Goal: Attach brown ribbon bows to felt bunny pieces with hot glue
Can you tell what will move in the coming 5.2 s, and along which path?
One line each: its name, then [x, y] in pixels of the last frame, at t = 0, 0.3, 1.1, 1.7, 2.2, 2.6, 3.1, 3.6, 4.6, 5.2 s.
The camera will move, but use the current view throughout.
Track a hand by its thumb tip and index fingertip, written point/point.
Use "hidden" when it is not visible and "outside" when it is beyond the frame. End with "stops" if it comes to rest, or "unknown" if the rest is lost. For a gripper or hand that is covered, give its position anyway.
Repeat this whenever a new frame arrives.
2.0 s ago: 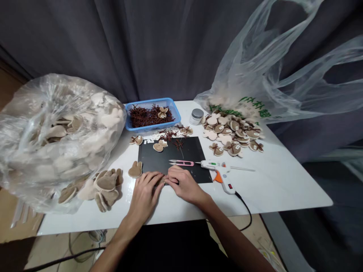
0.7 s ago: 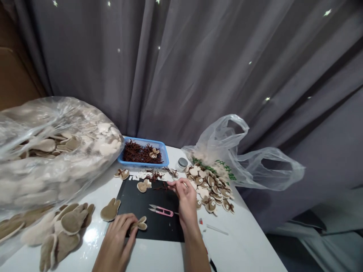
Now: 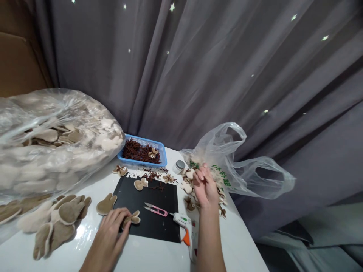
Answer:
brown felt bunny piece: [132, 218] [132, 218] [165, 219] [169, 213] [170, 208] [170, 205] [172, 210] [170, 215] [172, 215] [170, 222]
left hand: [130, 220]/[132, 219] [131, 220]/[132, 219] [168, 219]/[166, 217] [172, 215]/[170, 212] [174, 212]/[169, 208] [174, 209]/[168, 206] [175, 210]/[171, 210] [167, 217]/[172, 216] [173, 214]/[175, 215] [172, 219]/[175, 222]
right hand: [201, 165]/[205, 168] [196, 207]/[196, 212] [158, 252]/[161, 260] [171, 222]/[163, 212] [174, 232]/[164, 251] [184, 239]/[173, 256] unknown

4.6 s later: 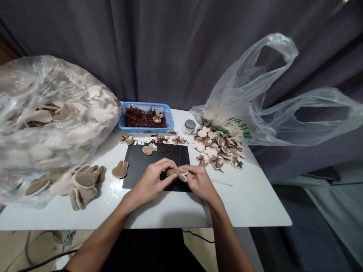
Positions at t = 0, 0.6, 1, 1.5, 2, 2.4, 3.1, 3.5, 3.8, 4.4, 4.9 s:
brown felt bunny piece: [177, 174] [175, 180] [174, 174] [172, 180] [170, 172] [168, 174] [171, 173] [173, 175] [172, 176] [174, 175] [176, 175]
right hand: [181, 171]/[177, 179] [181, 172]/[178, 182] [180, 174]/[176, 183] [177, 174]/[174, 181] [173, 176]/[171, 185] [176, 174]/[172, 183] [178, 170]/[174, 179] [182, 169]/[172, 170] [179, 168]/[174, 173] [182, 171]/[174, 170] [184, 174]/[175, 178]

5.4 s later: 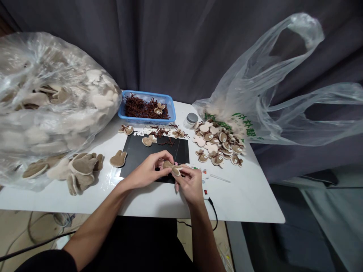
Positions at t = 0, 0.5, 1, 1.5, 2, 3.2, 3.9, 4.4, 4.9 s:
brown felt bunny piece: [172, 168] [172, 169] [172, 164] [167, 165] [171, 166] [173, 166] [162, 157] [157, 149] [157, 150]
pink thread snips: [176, 164] [176, 164] [176, 164] [176, 164] [176, 164] [176, 164] hidden hidden [164, 155]
left hand: [177, 168]/[173, 165] [178, 172]/[176, 163] [176, 165]/[171, 154] [174, 168]/[167, 156] [176, 169]/[168, 158] [180, 166]/[176, 164] [166, 151]/[162, 150] [163, 147]/[159, 145] [161, 148]/[158, 144]
right hand: [170, 169]/[169, 175] [170, 171]/[171, 177] [171, 179]/[168, 183] [175, 167]/[170, 169] [220, 163]/[214, 168] [177, 166]/[178, 165] [168, 168]/[161, 159] [164, 167]/[161, 165] [161, 151]/[162, 160]

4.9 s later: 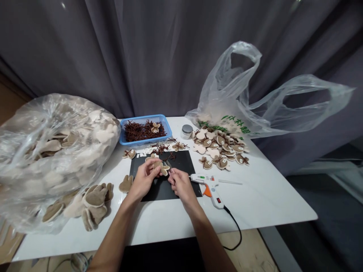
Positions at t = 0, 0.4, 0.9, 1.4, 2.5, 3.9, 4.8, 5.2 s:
brown felt bunny piece: [162, 168] [162, 168] [163, 168] [165, 168] [155, 177] [156, 191] [163, 194] [167, 191]
pink thread snips: [170, 172] [167, 175] [168, 175] [170, 175] [166, 178] [162, 181] stops
left hand: [164, 166]/[162, 162] [164, 166]/[163, 162] [165, 166]/[165, 161] [167, 165]/[165, 160] [156, 177]/[152, 167] [161, 190]/[159, 186] [166, 189]/[162, 189] [170, 190]/[162, 190]
right hand: [166, 169]/[169, 177] [168, 165]/[166, 179] [169, 165]/[168, 179] [167, 164]/[169, 178] [168, 178]/[165, 178] [164, 190]/[158, 192] [171, 195]/[170, 191] [176, 195]/[168, 197]

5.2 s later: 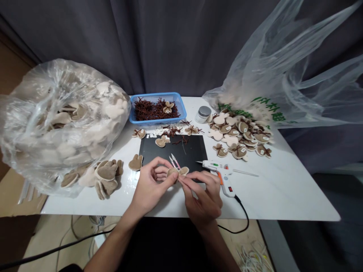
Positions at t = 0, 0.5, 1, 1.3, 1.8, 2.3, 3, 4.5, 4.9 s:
brown felt bunny piece: [178, 173] [177, 171] [177, 175] [177, 174] [174, 176] [173, 179] [174, 177] [164, 168] [164, 169]
left hand: [182, 172]/[172, 171] [181, 171]/[171, 170] [179, 173]/[173, 172] [180, 174]/[179, 169] [177, 174]/[176, 174] [177, 178]/[172, 179] [175, 175]/[173, 175] [162, 184]/[169, 168] [162, 181]/[168, 167]
right hand: [187, 177]/[180, 179] [183, 173]/[186, 167] [177, 178]/[177, 168] [180, 175]/[180, 173] [177, 176]/[177, 173] [173, 177]/[173, 179] [173, 175]/[177, 169] [223, 179]/[234, 176] [213, 176]/[228, 173]

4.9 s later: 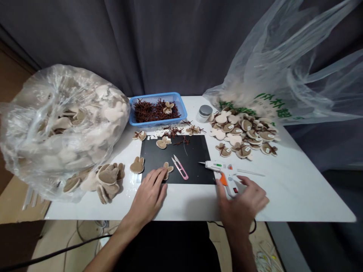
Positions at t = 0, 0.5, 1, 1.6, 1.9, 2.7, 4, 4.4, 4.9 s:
white hot glue gun with orange trigger: [226, 172] [226, 172] [226, 172] [226, 172] [226, 172] [228, 171] [197, 173] stops
left hand: [165, 184]/[169, 169] [166, 182]/[170, 174] [167, 183]/[170, 175] [166, 182]/[169, 176] [167, 184]/[171, 173] [168, 197]/[174, 179] stops
right hand: [217, 177]/[232, 173] [170, 176]/[166, 177] [170, 177]/[168, 177] [170, 175]/[170, 174] [196, 173]/[196, 171] [216, 177]/[232, 178] [193, 184]/[198, 176] [193, 184]/[198, 176] [194, 184]/[201, 176]

